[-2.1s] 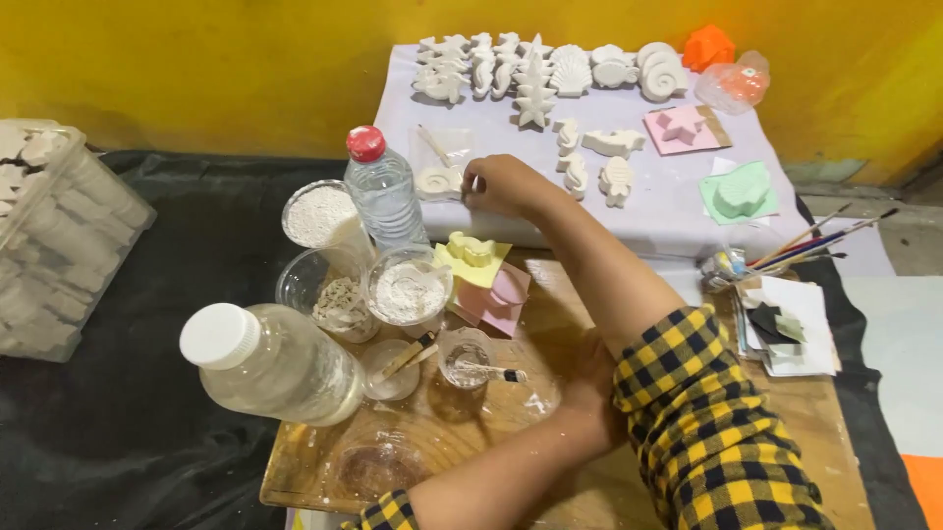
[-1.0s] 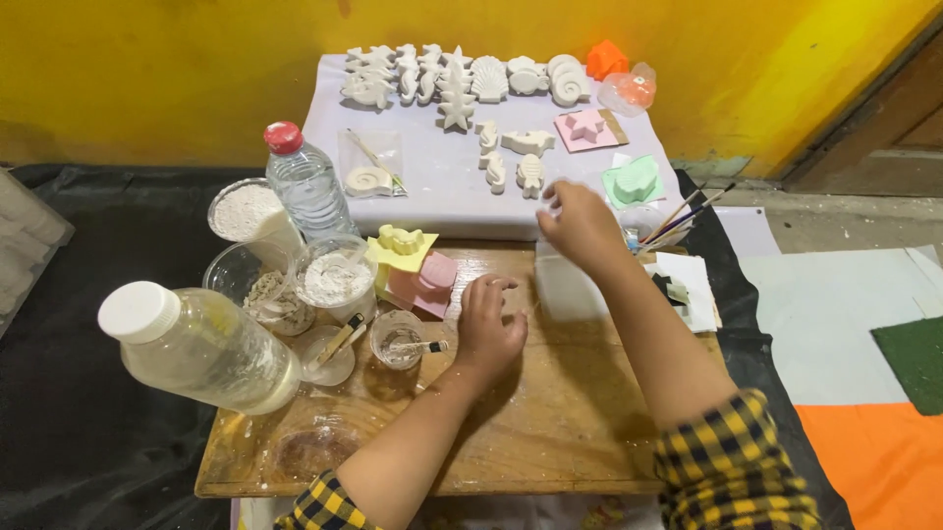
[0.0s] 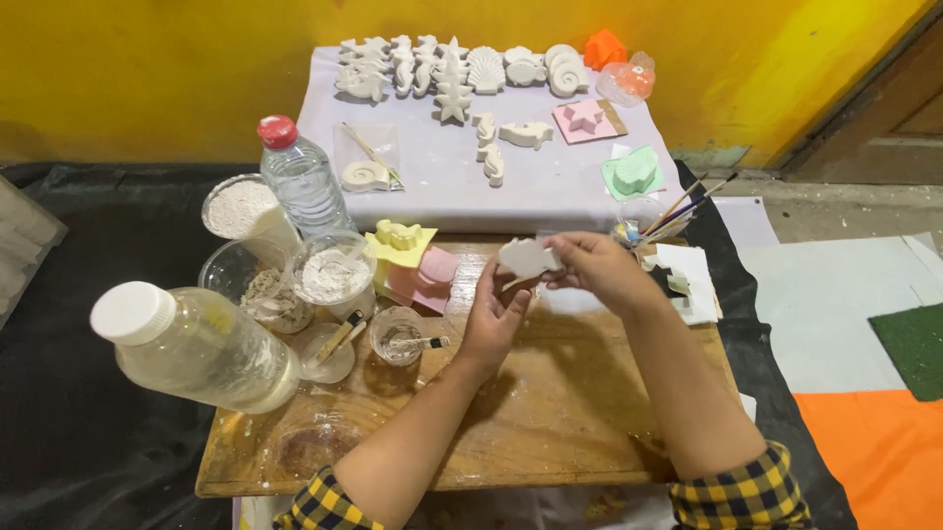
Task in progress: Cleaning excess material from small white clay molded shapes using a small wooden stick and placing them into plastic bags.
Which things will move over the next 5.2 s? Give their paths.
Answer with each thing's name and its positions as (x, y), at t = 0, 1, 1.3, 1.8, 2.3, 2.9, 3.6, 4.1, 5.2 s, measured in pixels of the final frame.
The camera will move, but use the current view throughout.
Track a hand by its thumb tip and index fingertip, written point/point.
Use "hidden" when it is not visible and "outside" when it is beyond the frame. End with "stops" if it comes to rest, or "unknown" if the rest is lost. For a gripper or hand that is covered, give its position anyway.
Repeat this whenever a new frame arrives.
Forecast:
white plaster fish shape: (528, 259) (515, 287) (508, 280) (504, 278) (506, 282) (504, 279) (506, 278) (506, 279) (501, 273)
small grey-green sandpaper piece: (678, 283) (678, 283) (678, 283) (676, 286) (671, 285) (724, 269) (538, 285) (525, 290) hidden
left hand: (525, 291)/(501, 254) (508, 287)/(505, 258) (497, 276)/(496, 259) (495, 279)/(489, 258) (503, 283)/(487, 260) (501, 279)/(483, 262) (506, 279)/(485, 267) (505, 280)/(485, 261) (488, 273)/(482, 255)
right hand: (555, 241)/(541, 243) (550, 292)/(550, 265) (714, 270)/(706, 266) (675, 290)/(685, 281) (670, 288)/(680, 280) (734, 269)/(729, 262) (514, 305)/(521, 291) (542, 300)/(528, 283) (536, 294)/(525, 271)

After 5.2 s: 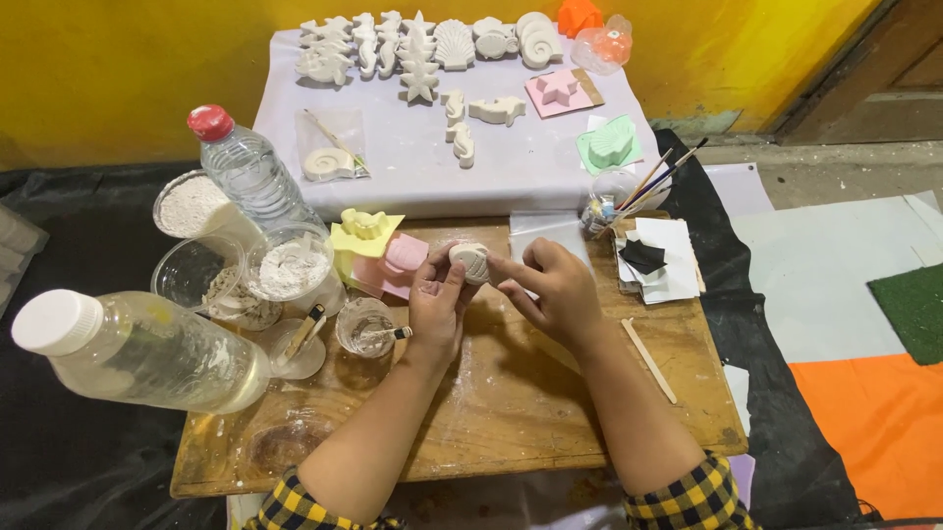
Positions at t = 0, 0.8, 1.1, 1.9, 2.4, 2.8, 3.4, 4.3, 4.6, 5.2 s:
white plaster fish shape: (470, 262) (477, 266) (477, 265) (491, 275) (494, 274) (488, 273) (499, 277) (485, 286) stops
small grey-green sandpaper piece: hidden hidden hidden hidden (518, 270) (522, 278) (528, 291) (533, 266) (532, 269) (521, 272)
left hand: (459, 262)/(454, 244) (464, 264)/(460, 244) (455, 263)/(453, 243) (475, 272)/(472, 253) (480, 276)/(473, 253) (472, 272)/(471, 247) (478, 277)/(474, 247) (472, 271)/(483, 254) stops
right hand: (505, 282)/(493, 259) (506, 291)/(488, 254) (515, 277)/(501, 247) (522, 263)/(519, 265) (513, 264)/(513, 266) (517, 266)/(521, 265) (492, 293)/(504, 268) (523, 270)/(526, 250) (517, 272)/(524, 263) (511, 278)/(517, 271)

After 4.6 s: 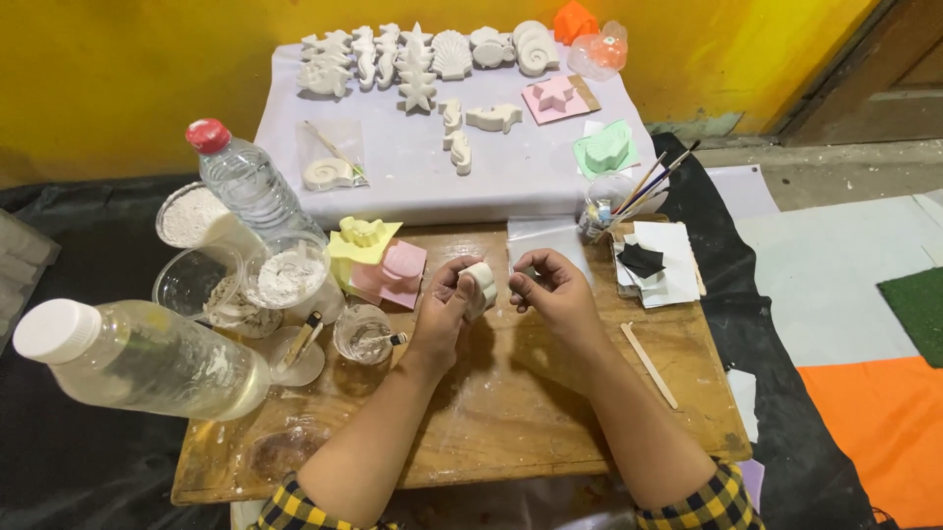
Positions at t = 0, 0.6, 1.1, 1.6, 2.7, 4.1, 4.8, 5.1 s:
small grey-green sandpaper piece: (526, 274) (515, 277) (511, 281) (517, 278) (511, 283) stops
left hand: (464, 275)/(475, 258) (468, 276)/(474, 260) (469, 278)/(475, 262) (466, 276)/(472, 260) (468, 282)/(475, 266) (466, 277)/(481, 262) (475, 281)/(492, 272) (476, 277)/(488, 270)
right hand: (510, 276)/(518, 268) (505, 283)/(511, 275) (494, 287)/(502, 290) (501, 281)/(508, 286) (495, 288)/(505, 288) (500, 290)/(509, 286) stops

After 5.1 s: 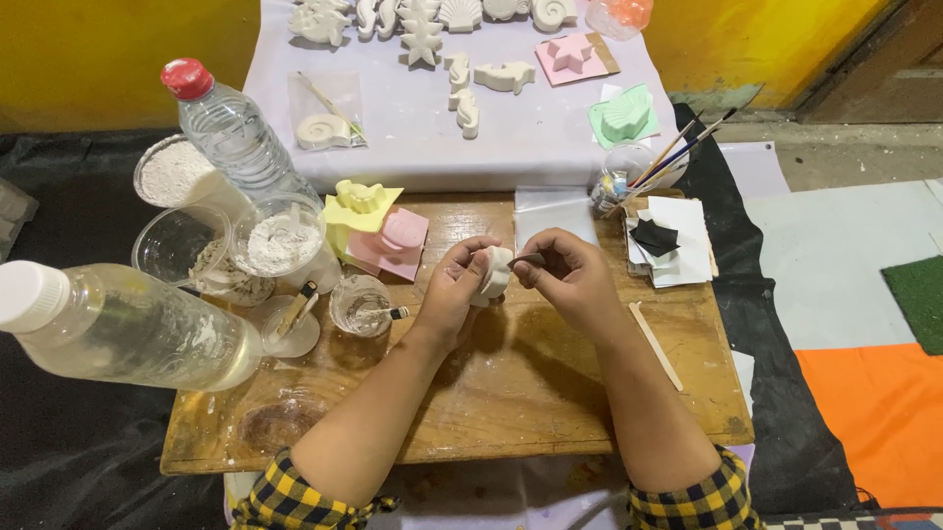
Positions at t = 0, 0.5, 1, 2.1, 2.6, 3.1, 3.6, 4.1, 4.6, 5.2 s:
left hand: (484, 249)/(496, 241) (491, 253)/(499, 249) (480, 251)/(490, 246) (505, 271)/(504, 233) (513, 277)/(505, 236) (514, 279)/(501, 232) (520, 287)/(501, 236) (514, 287)/(496, 234) (501, 275)/(490, 227) (509, 280)/(489, 230)
right hand: (515, 267)/(522, 261) (510, 275)/(520, 266) (537, 253)/(536, 236) (519, 265)/(530, 250) (522, 273)/(531, 267) (519, 271)/(529, 262) (517, 270)/(517, 265) (515, 270)/(516, 266) (526, 256)/(524, 257) (515, 265)/(515, 265)

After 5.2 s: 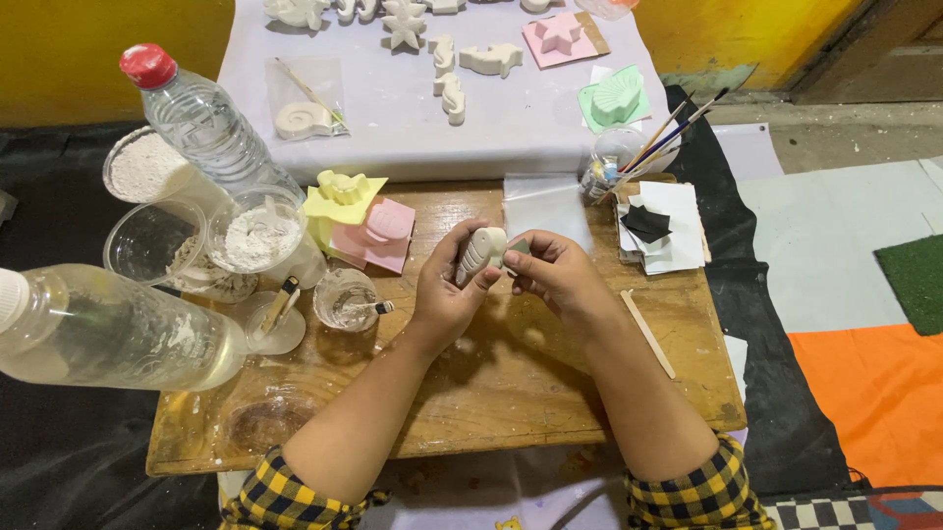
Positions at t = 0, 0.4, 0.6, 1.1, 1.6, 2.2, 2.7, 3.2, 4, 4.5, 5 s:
small grey-green sandpaper piece: (514, 252) (516, 244) (515, 250) (519, 247) (512, 257) (515, 251) (512, 254) (512, 253) (515, 249) (533, 237) (521, 246)
left hand: (496, 270)/(475, 220) (493, 267)/(478, 218) (491, 267)/(478, 221) (482, 255)/(482, 220) (486, 259)/(482, 223) (487, 255)/(482, 222) (493, 259)/(485, 222) (490, 258)/(482, 222) (485, 263)/(484, 224) (488, 266)/(490, 224) (493, 275)/(492, 230)
right hand: (502, 255)/(503, 255) (500, 248)/(510, 242) (499, 253)/(513, 248) (509, 250)/(520, 245) (499, 259)/(511, 251) (509, 252)/(518, 244) (511, 257)/(515, 250) (501, 255)/(513, 248) (503, 251)/(516, 249) (520, 241)/(532, 242) (508, 251)/(522, 251)

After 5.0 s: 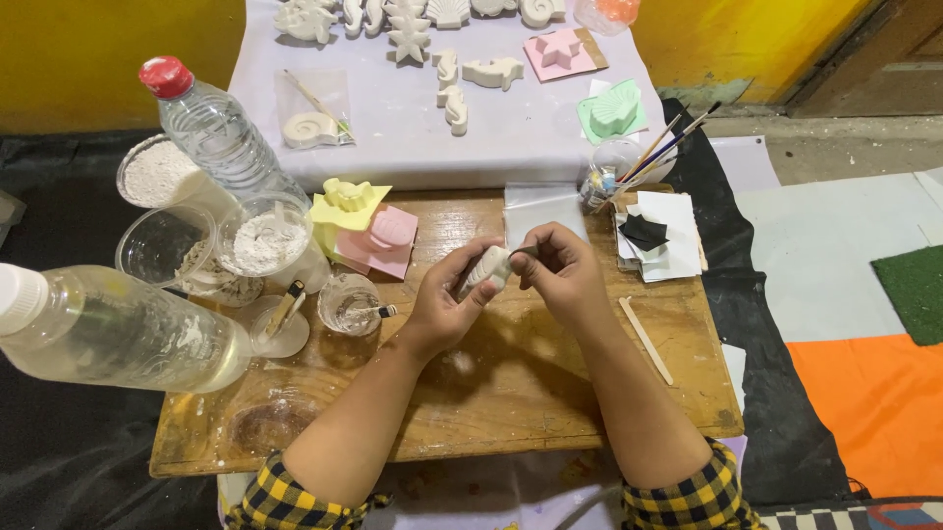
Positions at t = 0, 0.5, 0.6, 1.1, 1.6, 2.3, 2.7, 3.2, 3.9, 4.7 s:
white plaster fish shape: (486, 271) (484, 271) (487, 272) (490, 274) (486, 273) (490, 276) (494, 275) (486, 276) (488, 284) (493, 295)
small grey-green sandpaper piece: (522, 253) (516, 265) (523, 257) (523, 250) (519, 257) (522, 256) (528, 246) (517, 267) (519, 276) (520, 263)
left hand: (494, 281)/(494, 237) (500, 287)/(490, 244) (503, 290)/(494, 247) (502, 291)/(499, 255) (498, 283)/(496, 250) (499, 288)/(498, 254) (499, 287)/(500, 251) (499, 284)/(497, 251) (501, 296)/(494, 254) (509, 311)/(491, 268)

